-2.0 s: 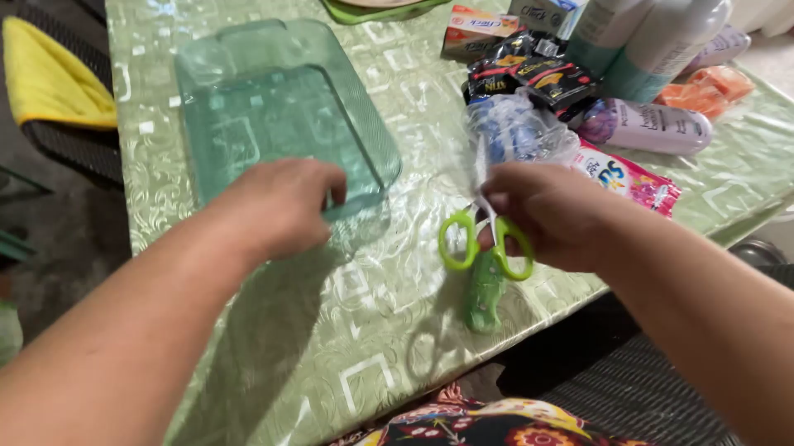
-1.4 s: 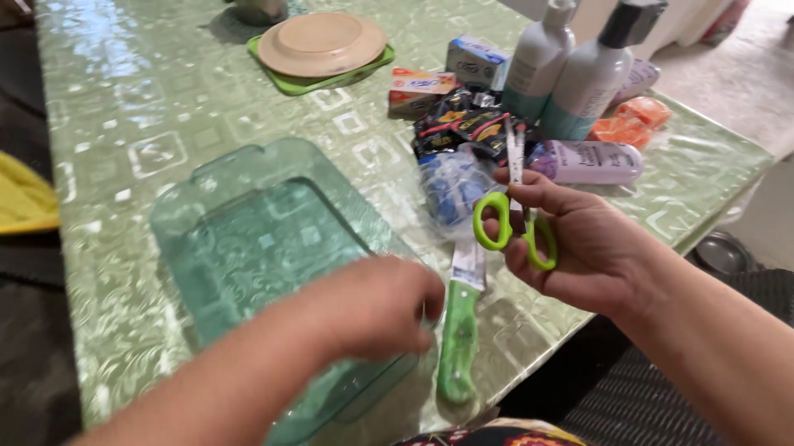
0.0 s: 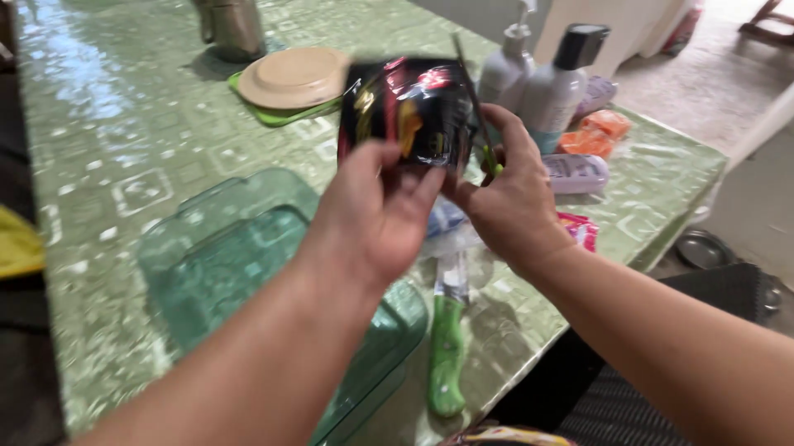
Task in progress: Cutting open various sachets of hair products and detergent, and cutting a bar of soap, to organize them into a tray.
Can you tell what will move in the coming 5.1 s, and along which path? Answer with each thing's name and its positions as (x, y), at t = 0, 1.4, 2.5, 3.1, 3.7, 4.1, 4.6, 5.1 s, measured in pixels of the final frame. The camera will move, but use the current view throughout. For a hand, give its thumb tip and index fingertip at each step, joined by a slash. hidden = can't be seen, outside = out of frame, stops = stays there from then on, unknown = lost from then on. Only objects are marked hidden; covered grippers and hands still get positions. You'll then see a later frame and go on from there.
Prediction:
green-handled scissors: (479, 124) (446, 374) (407, 347) (391, 323) (393, 332) (396, 345) (381, 334) (409, 317)
black Keratin sachet strip: (404, 114) (362, 279) (363, 292) (362, 297) (365, 304) (373, 314) (371, 324) (412, 273)
left hand: (393, 146)/(404, 143) (273, 285)/(263, 276) (287, 296)/(279, 282) (301, 302)/(296, 284) (297, 313)/(296, 294) (309, 316)/(313, 310) (317, 340)/(341, 315) (345, 287)/(327, 279)
right hand: (439, 176)/(480, 110) (472, 366)/(449, 413) (396, 354)/(403, 371) (383, 327)/(386, 354) (387, 331)/(385, 360) (370, 350)/(395, 397) (363, 337)/(404, 373) (391, 334)/(417, 352)

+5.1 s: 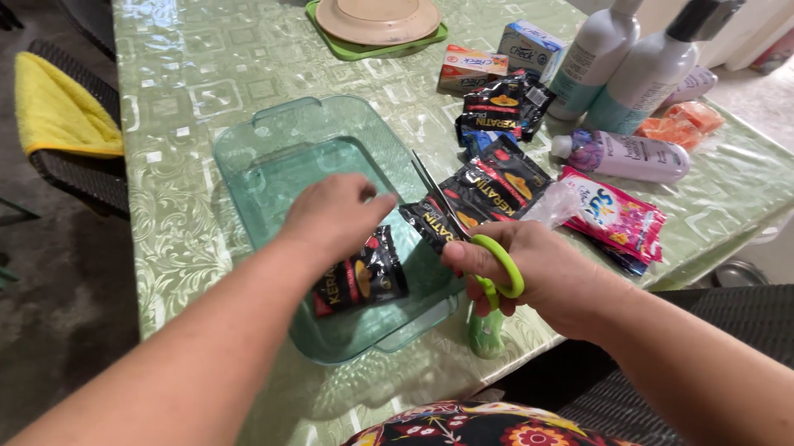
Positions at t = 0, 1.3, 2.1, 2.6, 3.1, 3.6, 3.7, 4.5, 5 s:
green-handled scissors: (466, 238) (436, 253) (430, 261) (432, 258) (430, 245) (475, 213) (493, 203) (576, 122) (448, 216)
black Keratin sachet strip: (478, 196) (348, 217) (340, 226) (350, 239) (349, 248) (364, 262) stops
black Keratin sachet strip: (504, 107) (504, 107) (504, 107) (504, 107) (504, 107) (504, 107) (504, 107) (492, 81) (262, 141)
left hand: (397, 210)/(377, 202) (319, 212)/(354, 170) (323, 223)/(356, 176) (335, 236)/(376, 185) (332, 240)/(371, 197) (412, 139)/(410, 129) (447, 128)/(445, 123) (486, 71)/(482, 58) (223, 122)/(265, 76)
right hand: (451, 246)/(463, 276) (445, 262)/(420, 297) (428, 272)/(421, 304) (420, 275)/(433, 306) (414, 261)/(435, 292) (474, 216)/(443, 250) (492, 201)/(459, 237) (580, 106)/(536, 148) (470, 212)/(412, 250)

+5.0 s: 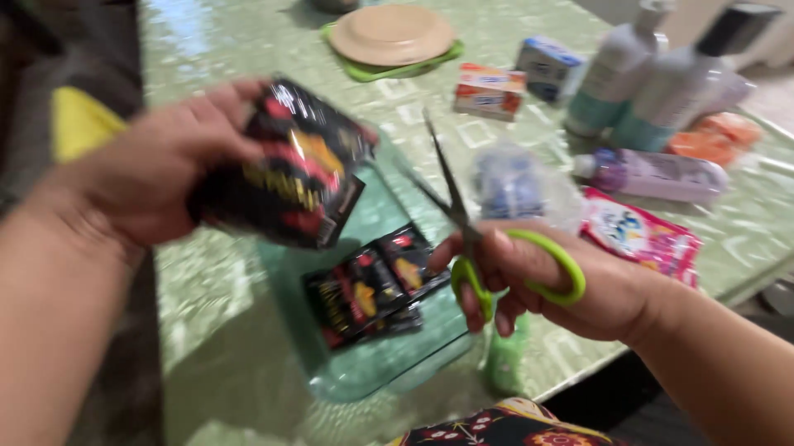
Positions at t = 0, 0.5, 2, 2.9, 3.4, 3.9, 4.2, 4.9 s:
green-handled scissors: (471, 235) (426, 292) (466, 305) (474, 280) (489, 196) (471, 297) (464, 298) (464, 297)
black Keratin sachet strip: (288, 164) (316, 299) (360, 298) (385, 302) (413, 245) (305, 236) (353, 260) (366, 261)
left hand: (252, 145)/(292, 99) (293, 261)/(314, 233) (366, 260)/(379, 204) (390, 276)/(412, 203) (392, 213)/(407, 217) (300, 184)/(323, 174) (351, 219)/(378, 177) (359, 228)/(388, 176)
right hand: (494, 234)/(435, 268) (439, 329)/(405, 305) (483, 345)/(457, 331) (469, 325)/(470, 318) (457, 218)/(462, 214) (494, 332)/(471, 333) (477, 328)/(457, 337) (476, 320)/(457, 341)

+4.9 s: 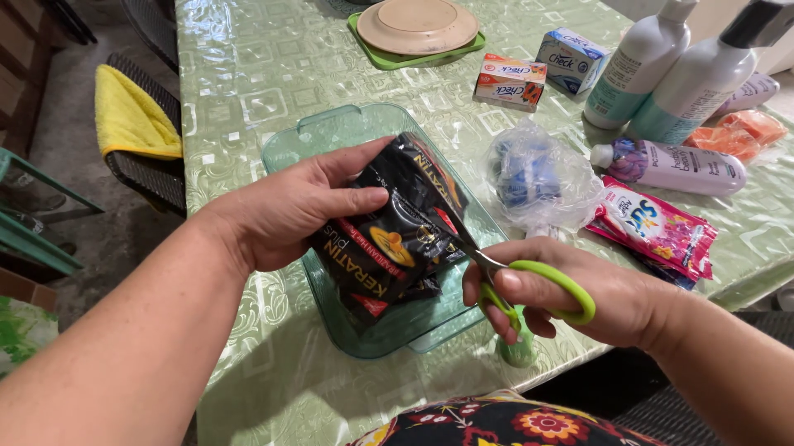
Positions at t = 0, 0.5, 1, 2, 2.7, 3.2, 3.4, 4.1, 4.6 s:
green-handled scissors: (484, 261) (491, 266) (493, 260) (492, 248) (490, 237) (560, 121) (542, 144) (509, 245) (496, 209)
black Keratin sachet strip: (387, 229) (382, 235) (396, 236) (408, 258) (401, 255) (432, 199) (401, 203) (358, 193) (385, 202)
left hand: (383, 194)/(409, 149) (382, 200)/(408, 156) (404, 205)/(427, 148) (418, 220)/(397, 142) (422, 214)/(446, 210) (395, 203)/(410, 205) (374, 182)/(408, 154) (339, 161)/(364, 107) (368, 163)/(399, 119)
right hand: (498, 279)/(474, 307) (487, 299)/(491, 309) (483, 289)/(489, 301) (485, 272)/(489, 292) (479, 262)/(487, 280) (539, 126)/(552, 139) (517, 136)/(516, 180) (521, 269)/(499, 287) (505, 234)/(480, 247)

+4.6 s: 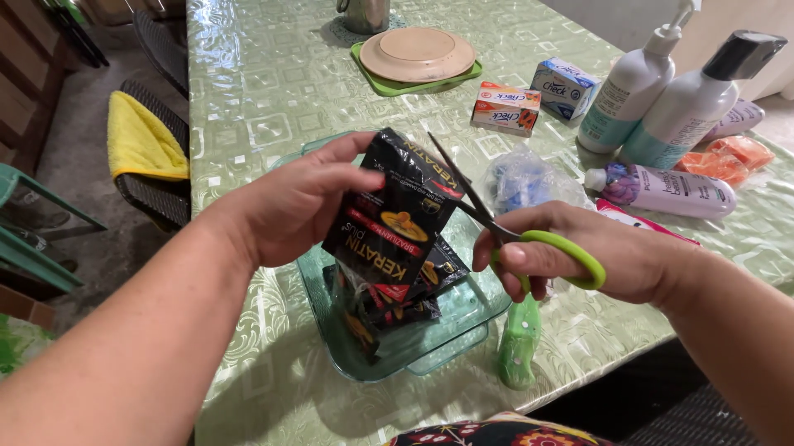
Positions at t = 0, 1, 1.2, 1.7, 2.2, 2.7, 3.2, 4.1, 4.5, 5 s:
green-handled scissors: (499, 232) (482, 259) (484, 265) (485, 266) (497, 273) (487, 262) (488, 258) (510, 191) (499, 221) (481, 179)
black Keratin sachet strip: (392, 223) (377, 236) (382, 238) (387, 236) (392, 234) (397, 249) (397, 262) (392, 229) (398, 226) (418, 243)
left hand: (377, 187)/(407, 145) (401, 197)/(423, 166) (400, 197)/(420, 162) (399, 208)/(419, 160) (401, 212)/(425, 157) (419, 221)/(442, 180) (424, 223)/(424, 158) (368, 196)/(373, 194) (366, 191)/(375, 185) (409, 220)/(405, 211)
right hand: (507, 256)/(483, 267) (504, 279)/(471, 308) (507, 283)/(465, 312) (500, 285)/(475, 314) (495, 297)/(486, 316) (478, 288)/(479, 303) (475, 280)/(472, 291) (492, 189)/(495, 215) (482, 229)/(468, 239) (442, 211)/(443, 194)

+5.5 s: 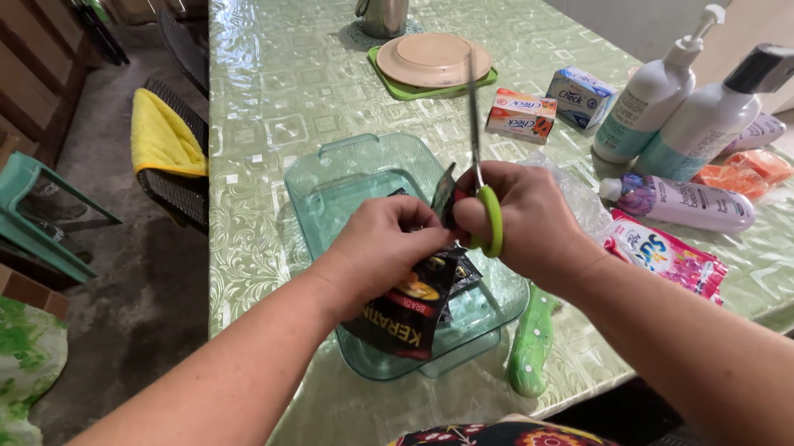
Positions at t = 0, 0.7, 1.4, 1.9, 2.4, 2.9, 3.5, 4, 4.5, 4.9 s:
green-handled scissors: (480, 180) (479, 169) (531, 269) (538, 286) stops
black Keratin sachet strip: (419, 266) (427, 245) (410, 261) (423, 269) (436, 262) (432, 258) (438, 257) (402, 275) (412, 244) (418, 236)
left hand: (451, 237)/(438, 244) (438, 215)/(423, 222) (414, 202)/(411, 214) (429, 211)/(427, 219) (429, 197)/(434, 224) (432, 208)/(434, 230) (456, 195)/(444, 226) (384, 183)/(387, 212) (363, 157)/(375, 188) (398, 145)/(416, 161)
right hand: (459, 211)/(452, 209) (461, 197)/(452, 192) (494, 288)/(515, 234) (449, 186)/(445, 214) (445, 188)/(436, 205) (461, 169)/(440, 194) (457, 169)/(443, 198) (528, 132)/(513, 164) (444, 194)/(441, 197) (422, 203)/(419, 224)

